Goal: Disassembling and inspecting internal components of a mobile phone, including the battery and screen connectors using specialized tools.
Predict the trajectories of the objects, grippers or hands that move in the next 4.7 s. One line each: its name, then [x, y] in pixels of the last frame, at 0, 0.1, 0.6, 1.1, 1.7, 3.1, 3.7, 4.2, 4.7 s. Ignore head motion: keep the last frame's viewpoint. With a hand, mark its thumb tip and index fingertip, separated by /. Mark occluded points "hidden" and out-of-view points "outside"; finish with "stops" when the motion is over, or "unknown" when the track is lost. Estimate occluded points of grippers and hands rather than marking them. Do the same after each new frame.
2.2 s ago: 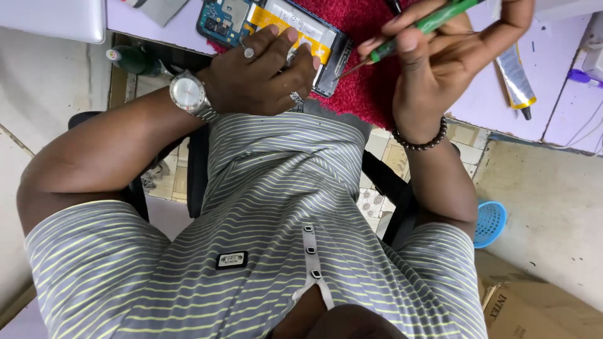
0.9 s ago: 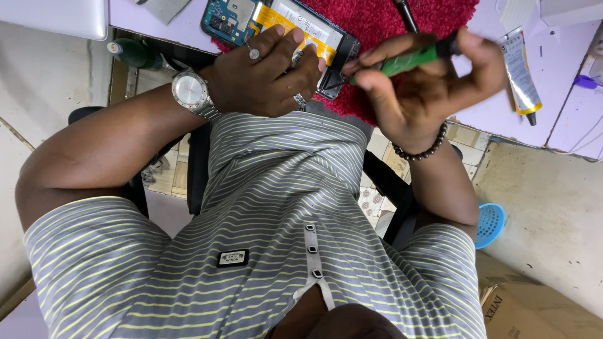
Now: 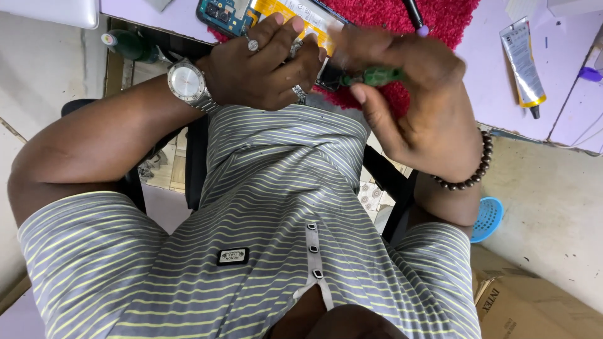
opened smartphone with exposed battery: [275, 30] [279, 29] [281, 15] [276, 15] [276, 15] [284, 15] [285, 16] [284, 21] [284, 25]
green precision screwdriver: [379, 76] [376, 83] [370, 80] hidden hidden hidden hidden [474, 21] [437, 42]
left hand: [308, 80]/[318, 54] [303, 82]/[316, 49] [320, 63]/[318, 57] [302, 72]/[316, 45] [302, 67]/[310, 43] [327, 56]/[319, 48] [326, 58]/[320, 49] [329, 57]/[317, 47] [328, 59]/[321, 48]
right hand: [354, 85]/[363, 54] [327, 95]/[353, 69] [338, 96]/[346, 71] [353, 100]/[330, 93] [329, 102]/[328, 81] unknown

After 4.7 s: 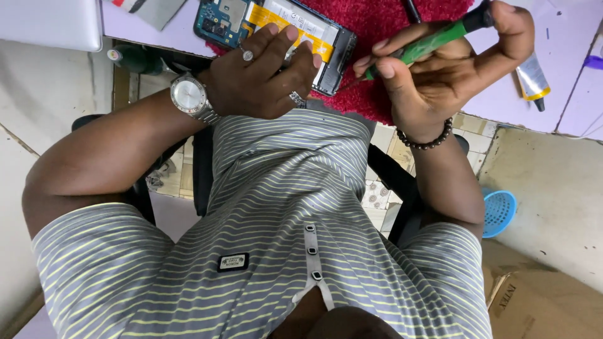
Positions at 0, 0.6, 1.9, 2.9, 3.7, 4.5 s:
green precision screwdriver: [424, 46] [415, 57] [370, 94] [385, 83] [384, 85] hidden
right hand: [383, 58]/[488, 15] [369, 67]/[470, 35] [360, 112]/[366, 79] [344, 102]/[384, 63] [345, 94]/[378, 49] outside

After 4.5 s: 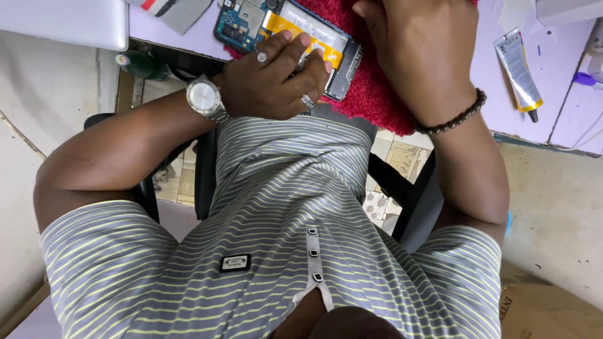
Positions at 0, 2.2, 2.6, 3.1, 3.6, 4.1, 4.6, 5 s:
opened smartphone with exposed battery: [287, 41] hidden [387, 62] [386, 62] [380, 60] stops
right hand: [362, 5]/[386, 9] [403, 89]/[402, 53] [419, 78]/[425, 77] [404, 80]/[415, 87] [403, 76]/[413, 83] stops

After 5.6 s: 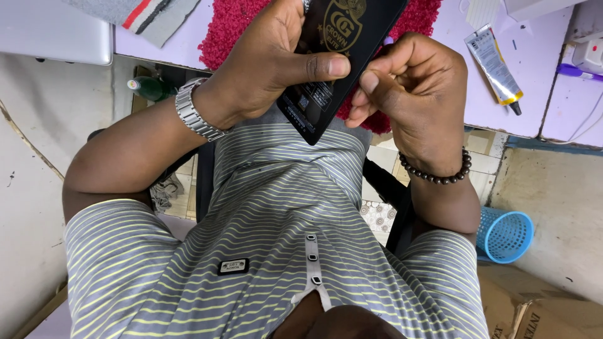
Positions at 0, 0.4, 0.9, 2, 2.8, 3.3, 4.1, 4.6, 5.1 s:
opened smartphone with exposed battery: [336, 53] [336, 52] [335, 53] [334, 44] [377, 27] [363, 33] [319, 52] [313, 76] [312, 78]
left hand: [348, 65]/outside [346, 66]/outside [347, 66]/outside [344, 59]/outside [322, 51]/[330, 61] [327, 75]/[325, 89] [320, 45]/[302, 34] [278, 45]/[272, 81] [276, 45]/[273, 82]
right hand: [361, 71]/[372, 79] [359, 70]/[371, 80] [359, 71]/[371, 79] [353, 70]/[363, 74] [410, 35]/[400, 25] [391, 39]/[383, 39] [321, 76]/[333, 54] [326, 71]/[330, 69] [321, 71]/[327, 71]

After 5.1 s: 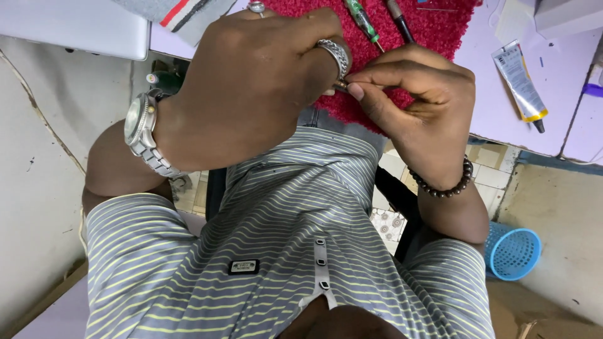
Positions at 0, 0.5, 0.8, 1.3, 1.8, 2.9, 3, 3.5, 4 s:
left hand: [307, 52]/[300, 87] [308, 52]/[301, 85] [322, 51]/[300, 87] [307, 51]/[299, 86] [309, 48]/[297, 80] [310, 43]/[304, 77] [311, 43]/[303, 78] [315, 39]/[303, 78] [322, 42]/[309, 76]

